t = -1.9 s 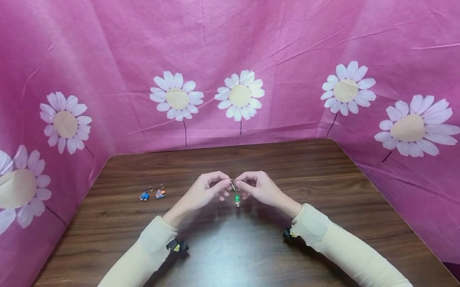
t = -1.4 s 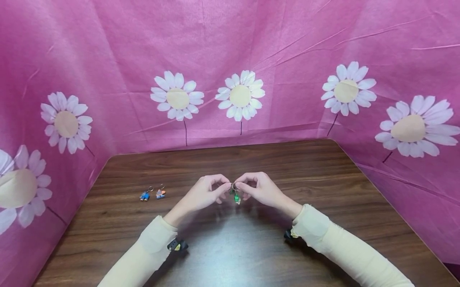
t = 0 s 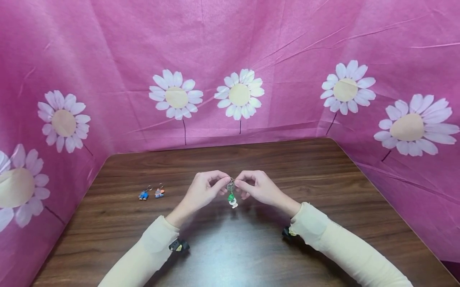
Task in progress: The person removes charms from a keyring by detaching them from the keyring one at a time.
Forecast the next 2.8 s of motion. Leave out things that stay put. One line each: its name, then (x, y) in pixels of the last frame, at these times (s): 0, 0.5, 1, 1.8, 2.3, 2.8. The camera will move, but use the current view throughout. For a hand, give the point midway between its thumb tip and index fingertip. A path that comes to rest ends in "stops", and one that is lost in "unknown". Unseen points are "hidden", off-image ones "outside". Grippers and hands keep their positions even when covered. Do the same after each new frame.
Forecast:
green and white charm: (232, 200) (237, 214) (243, 205) (277, 192) (270, 191) (270, 188)
silver key on keyring: (231, 187) (223, 174) (224, 182) (215, 203) (207, 199) (208, 197)
left hand: (234, 182) (225, 167) (226, 176) (218, 196) (208, 193) (209, 192)
right hand: (239, 187) (243, 202) (245, 192) (276, 180) (280, 182) (276, 178)

